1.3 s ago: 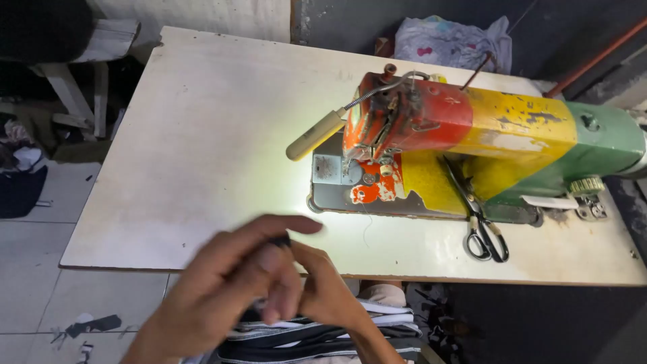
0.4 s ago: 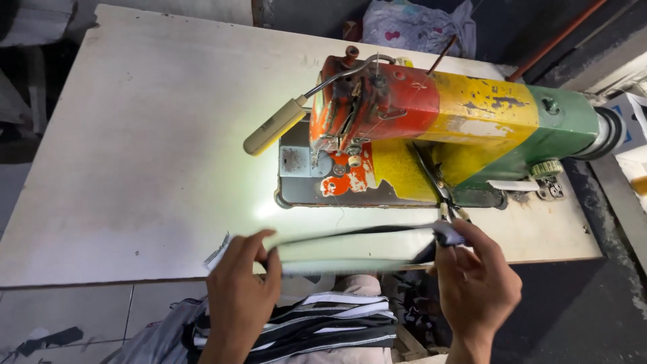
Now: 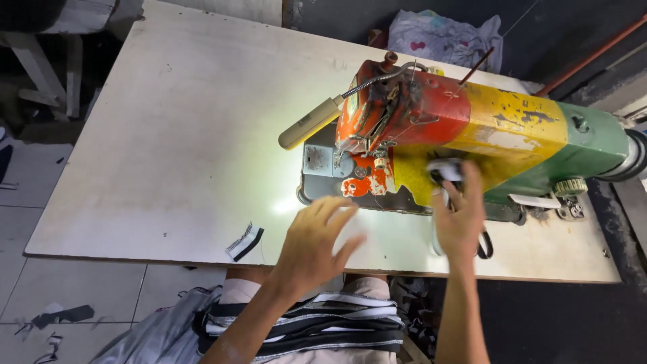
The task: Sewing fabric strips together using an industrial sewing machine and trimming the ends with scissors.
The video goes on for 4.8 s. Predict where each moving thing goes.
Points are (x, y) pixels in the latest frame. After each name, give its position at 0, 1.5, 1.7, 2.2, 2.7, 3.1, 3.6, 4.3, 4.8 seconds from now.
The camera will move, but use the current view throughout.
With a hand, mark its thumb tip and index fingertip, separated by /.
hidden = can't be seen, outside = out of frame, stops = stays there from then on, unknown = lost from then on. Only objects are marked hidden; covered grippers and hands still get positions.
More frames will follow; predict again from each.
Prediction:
black and white fabric strip loop: (443, 187) (450, 205) stops
black and white fabric strip with stitched edge: hidden hidden hidden (365, 307) (404, 280) (339, 204) (237, 170) (293, 209) (269, 196)
left hand: (363, 236)/(359, 211) (275, 321)/(294, 309) (314, 304)/(306, 291) (357, 326)/(373, 264) (380, 235)/(408, 214) (313, 110)/(367, 87) (102, 81)/(146, 36) (150, 192)/(123, 203) (106, 175)/(94, 170)
right hand: (436, 192)/(469, 164) (356, 312)/(357, 319) (343, 303)/(336, 280) (383, 299)/(377, 286) (444, 322)/(373, 306) (374, 279)/(352, 303) (364, 266)/(343, 303) (426, 227)/(431, 253) (417, 224)/(417, 239)

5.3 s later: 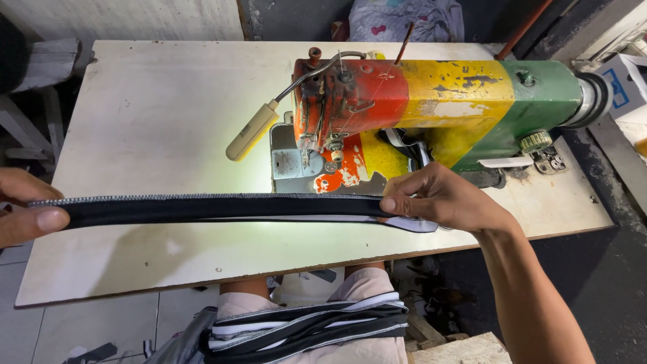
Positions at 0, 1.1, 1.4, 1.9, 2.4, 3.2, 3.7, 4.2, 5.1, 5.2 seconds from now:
black and white fabric strip with stitched edge: (233, 208) (187, 211) (192, 226) (195, 232) (189, 246) (259, 283) (266, 279) (252, 286) (257, 276) (258, 276)
left hand: (68, 214)/(64, 221) (8, 198)/(12, 195) (30, 237)/(10, 212) (10, 238)/(29, 223) (7, 255)/(6, 260) (164, 286)/(152, 284) (161, 283)/(119, 304) (158, 281)/(116, 305) (158, 285)/(122, 302) (158, 286)/(114, 304)
right hand: (382, 206)/(394, 226) (354, 225)/(357, 224) (346, 233)/(344, 227) (351, 226)/(344, 216) (338, 236)/(333, 233) (338, 279)/(343, 286) (343, 273)/(354, 284) (339, 287)/(349, 297) (342, 261)/(354, 268) (343, 257)/(356, 267)

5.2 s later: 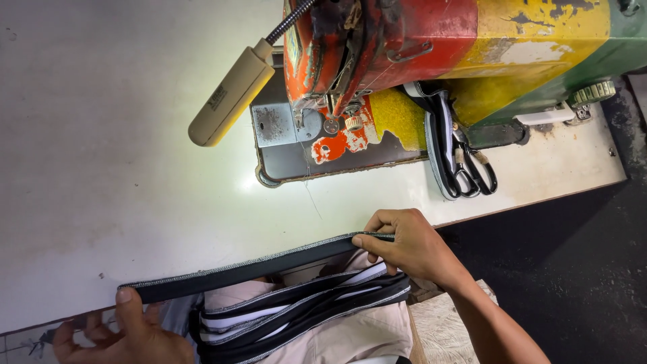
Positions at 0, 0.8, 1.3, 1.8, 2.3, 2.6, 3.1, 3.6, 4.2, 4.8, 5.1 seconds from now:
black and white fabric strip with stitched edge: (253, 269) (231, 245) (179, 247) (223, 229) (176, 242) (177, 244) (190, 239) (187, 231) (291, 146) (288, 132) (288, 128)
left hand: (124, 292)/(68, 322) (89, 279)/outside (323, 210)/(338, 168) (283, 171)/(278, 164) (291, 224)/(290, 208) (289, 219)/(286, 211) (286, 210)/(288, 207) (269, 169)/(278, 161) (274, 165)/(274, 171) (276, 153)/(278, 150) (275, 151)/(282, 143)
right hand: (354, 239)/(370, 249) (324, 205)/(342, 216) (304, 212)/(314, 211) (309, 209)/(317, 211) (306, 208)/(315, 211) (314, 202)/(322, 206) (313, 194)/(324, 196) (302, 141)/(320, 127) (316, 147)/(306, 146) (311, 124)/(293, 115) (313, 130)/(296, 124)

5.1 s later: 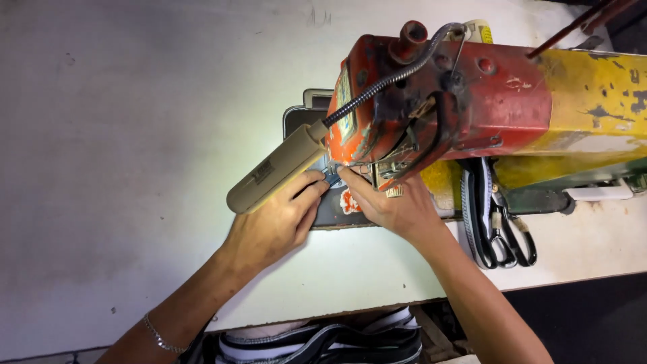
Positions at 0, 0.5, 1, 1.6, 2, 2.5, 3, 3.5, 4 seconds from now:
left hand: (315, 200)/(322, 191) (317, 201)/(323, 196) (317, 201)/(323, 196) (317, 198)/(320, 197) (317, 194)/(322, 192) (320, 187)/(328, 183) (315, 184)/(326, 171) (319, 182)/(324, 176) (318, 181)/(324, 177)
right hand: (355, 180)/(339, 173) (356, 180)/(344, 177) (356, 180)/(344, 176) (356, 184)/(345, 176) (357, 180)/(349, 174) (352, 173)/(360, 166) (579, 198)/(604, 187) (538, 214)/(593, 189) (542, 215)/(581, 195)

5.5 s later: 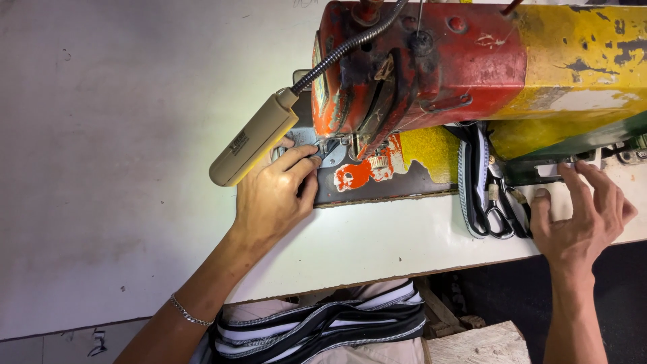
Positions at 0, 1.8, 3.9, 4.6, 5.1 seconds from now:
black and white fabric strip with stitched edge: (321, 152) (322, 151) (182, 229) (223, 168) (225, 157)
black-handled tailor scissors: (500, 193) (500, 193) (500, 193) (551, 212) (387, 273)
left hand: (310, 170)/(318, 164) (306, 177)/(315, 165) (225, 220)/(259, 224) (287, 232)/(287, 198) (277, 231)/(288, 210)
right hand: (552, 193)/(558, 168) (600, 165)/(621, 153) outside/(626, 168) (564, 259)/(559, 213) (397, 332)/(397, 287)

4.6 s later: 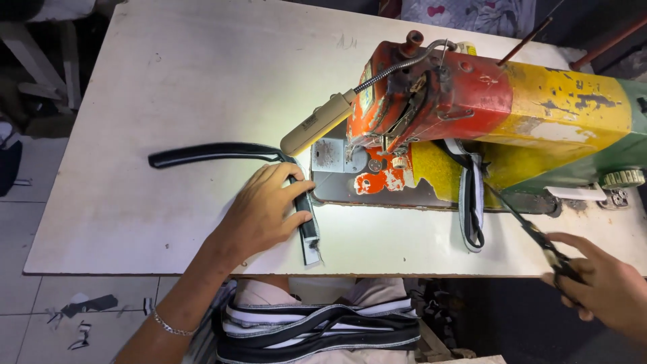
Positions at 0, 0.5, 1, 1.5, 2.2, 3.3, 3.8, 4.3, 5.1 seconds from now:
black and white fabric strip with stitched edge: (265, 154) (269, 144) (268, 143) (258, 166) (259, 171) (284, 241) (261, 241) (218, 198) (323, 262)
black-handled tailor scissors: (536, 235) (390, 266) (371, 253) (385, 270) (338, 272) (378, 287) (368, 284) (467, 220) (470, 215)
left hand: (309, 216)/(313, 187) (300, 215)/(313, 196) (292, 210)/(314, 197) (293, 174)/(295, 166) (305, 198)/(292, 174) (308, 258)/(334, 193) (288, 269)/(303, 179) (217, 208)/(212, 179) (338, 273)/(318, 245)
right hand: (547, 278)/(543, 238) (394, 322)/(397, 282) (373, 304)/(374, 260) (380, 318)/(391, 279) (348, 308)/(340, 275) (394, 336)/(379, 291) (372, 332)/(368, 285) (451, 257)/(472, 235) (351, 259)/(333, 232)

